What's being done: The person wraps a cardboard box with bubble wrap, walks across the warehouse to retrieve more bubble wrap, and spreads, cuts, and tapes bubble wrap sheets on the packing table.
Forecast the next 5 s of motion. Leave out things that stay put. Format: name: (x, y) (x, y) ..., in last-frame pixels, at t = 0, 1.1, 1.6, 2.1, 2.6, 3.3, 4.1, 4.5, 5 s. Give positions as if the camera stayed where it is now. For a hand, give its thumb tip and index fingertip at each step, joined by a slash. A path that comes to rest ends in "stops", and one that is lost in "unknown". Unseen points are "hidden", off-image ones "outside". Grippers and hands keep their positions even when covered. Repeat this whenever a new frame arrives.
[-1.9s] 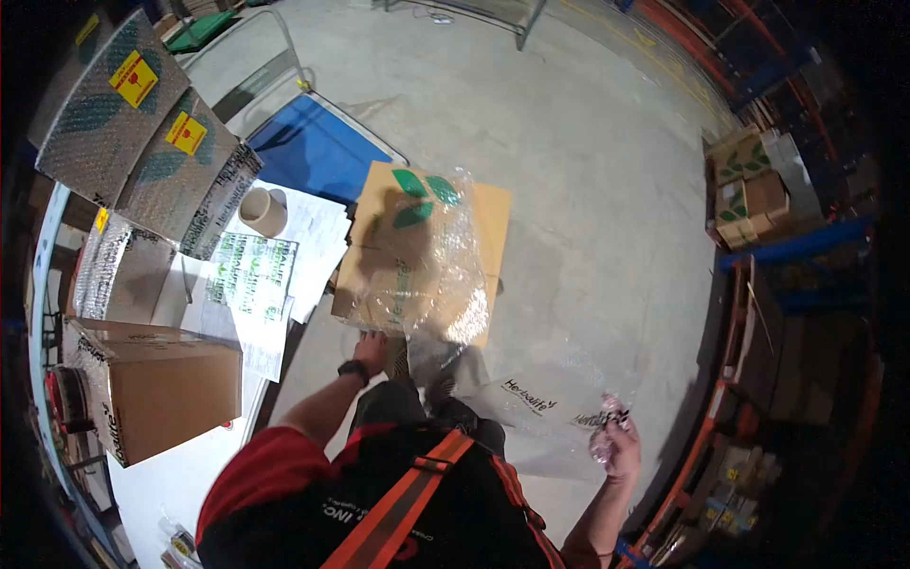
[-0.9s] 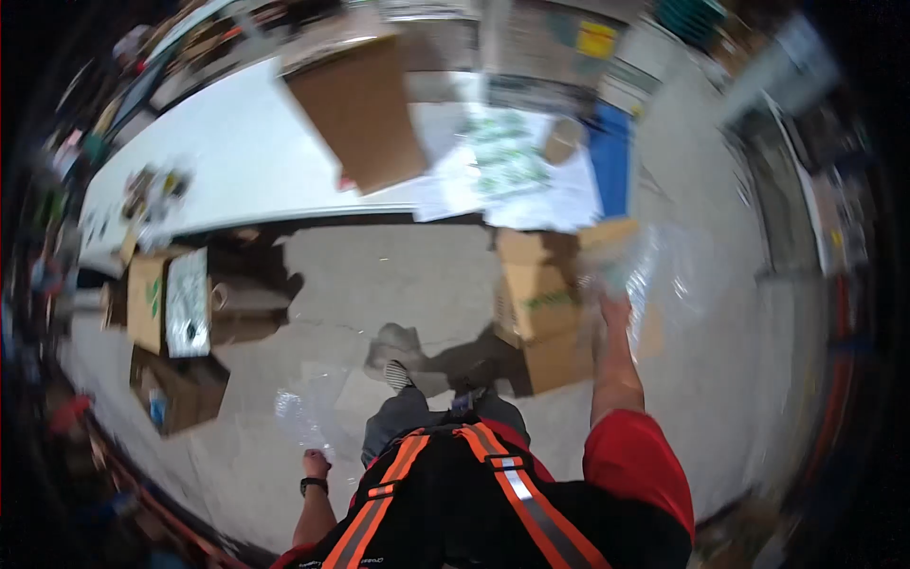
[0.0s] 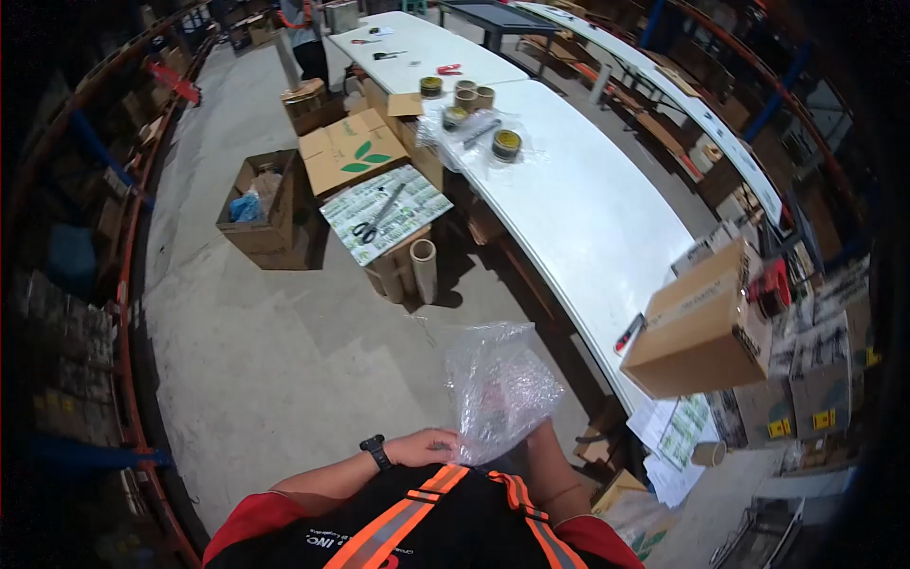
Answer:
clear bubble wrap sheet: (498, 387) (480, 316) (491, 284) (466, 288) (466, 250) (479, 253) (462, 261) (473, 260) (476, 273)
left hand: (449, 453)/(457, 449) (478, 289)/(472, 267) (469, 216)/(477, 194) (417, 209)/(416, 211) (514, 185)/(505, 164) (534, 153)/(538, 160) (494, 152)/(501, 157) (455, 130)/(463, 134) (453, 137)/(448, 149)
right hand: (513, 372)/(496, 368) (546, 285)/(526, 263) (485, 222)/(489, 219) (494, 218)/(494, 218) (524, 169)/(532, 164) (658, 177)/(647, 157) (537, 189)/(532, 188) (538, 210)/(543, 209) (555, 235)/(561, 238)

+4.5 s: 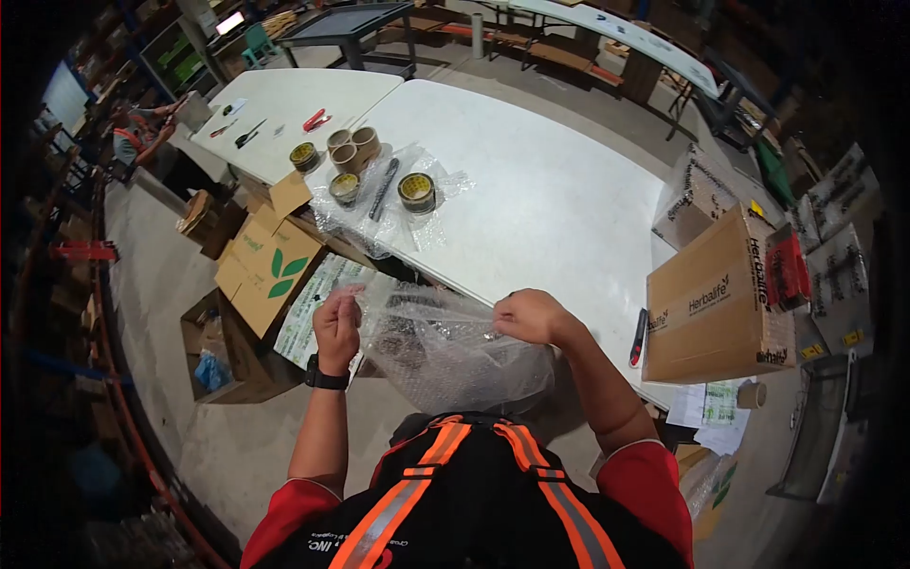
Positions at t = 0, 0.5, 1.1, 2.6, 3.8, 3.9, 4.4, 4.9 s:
clear bubble wrap sheet: (448, 349) (455, 351) (510, 316) stops
clear bubble wrap sheet: (412, 196) (412, 196) (412, 196) (428, 202) (630, 99) (608, 115) (561, 195) (563, 186)
left hand: (348, 297)/(361, 290) (353, 262)/(356, 277) (439, 234)/(441, 238) (427, 211)/(418, 203) (458, 173)/(454, 166) (487, 164)/(487, 162) (503, 193)/(489, 186) (497, 181)/(505, 175)
right hand: (500, 330)/(504, 319) (532, 346)/(539, 340) (611, 287)/(609, 289) (463, 185)/(465, 184) (631, 121)/(630, 111) (571, 139)/(570, 138) (565, 220)/(571, 205) (609, 212)/(608, 208)

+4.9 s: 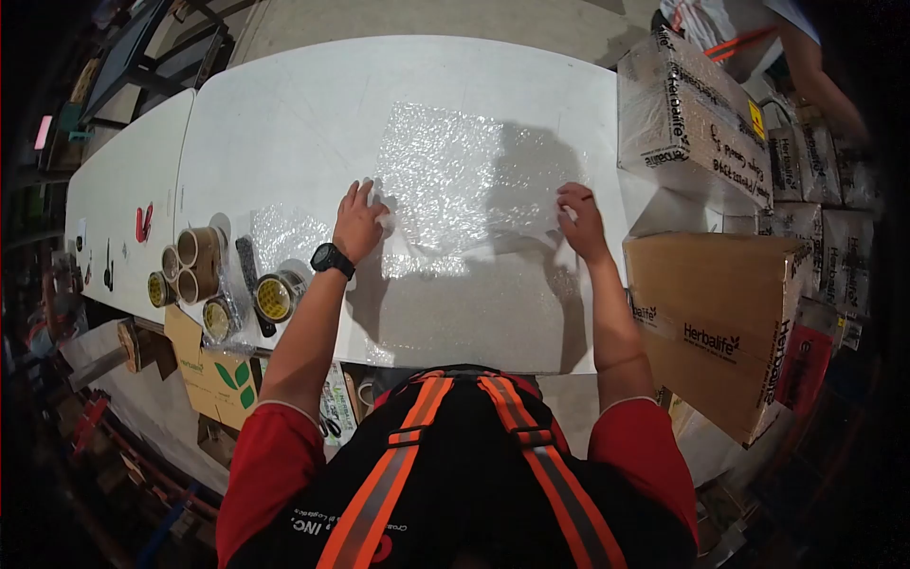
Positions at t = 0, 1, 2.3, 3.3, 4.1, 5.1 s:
red tape dispenser: (805, 366) (805, 366) (805, 366) (805, 366) (805, 366) (594, 359)
left hand: (373, 219)/(379, 202) (376, 276)/(373, 280) (367, 233)/(360, 238) (428, 275)/(409, 242) (441, 226)/(423, 193) (458, 231)/(472, 244)
right hand: (562, 212)/(560, 205) (560, 299)/(569, 288) (570, 252)/(574, 259) (533, 289)/(562, 263) (820, 387)/(846, 388) (618, 389)/(623, 369)

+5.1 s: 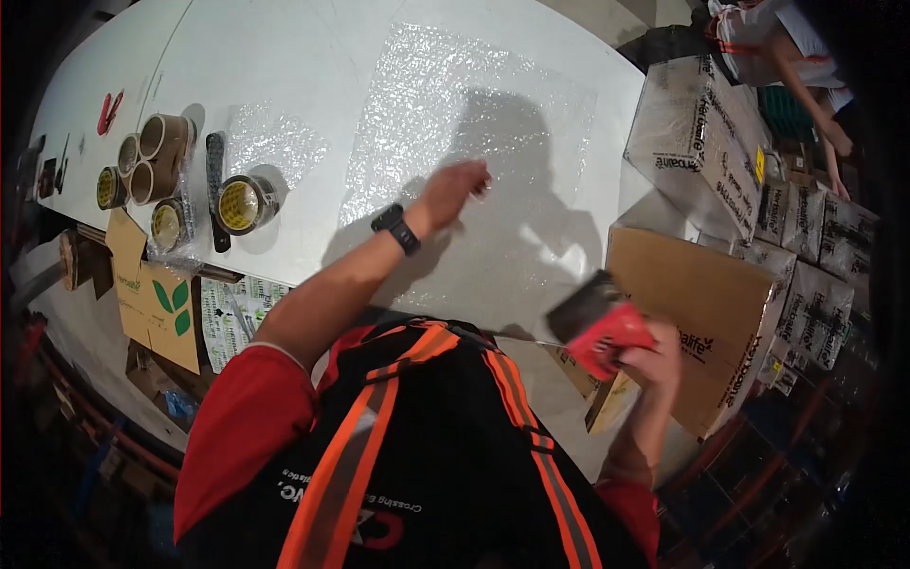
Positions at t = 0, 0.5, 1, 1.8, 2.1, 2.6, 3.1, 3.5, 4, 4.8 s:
red tape dispenser: (600, 327) (510, 303) (521, 292) (544, 308) (624, 299) (633, 298) (619, 271) (612, 264) (607, 257) (600, 254)
strip of Herbalife printed tape: hidden hidden hidden (442, 251) (467, 236) (476, 242) (474, 224) stops
left hand: (485, 166)/(487, 184) (462, 259)/(461, 261) (466, 258)/(460, 255) (361, 180)/(358, 183) (328, 181)/(323, 184) (343, 208)/(340, 209) (347, 189)/(344, 191) (348, 187)/(346, 190) (347, 186)/(347, 189) (354, 185)/(348, 187)
right hand: (620, 360)/(622, 343) (544, 329)/(548, 308) (527, 349)/(543, 313) (554, 345)/(561, 318) (630, 315)/(633, 302) (646, 295)/(641, 272) (620, 264)/(616, 252) (615, 259)/(613, 248) (608, 251)/(608, 239) (602, 248)/(601, 238)

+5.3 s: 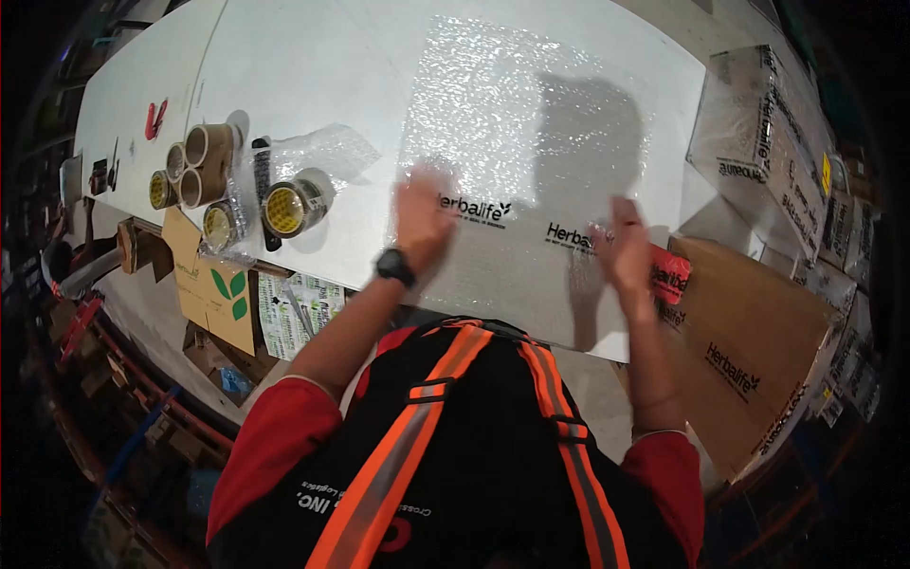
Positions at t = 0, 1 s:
left hand: (451, 208)/(436, 171) (413, 161)/(403, 165)
right hand: (591, 231)/(610, 203) (554, 256)/(586, 228)

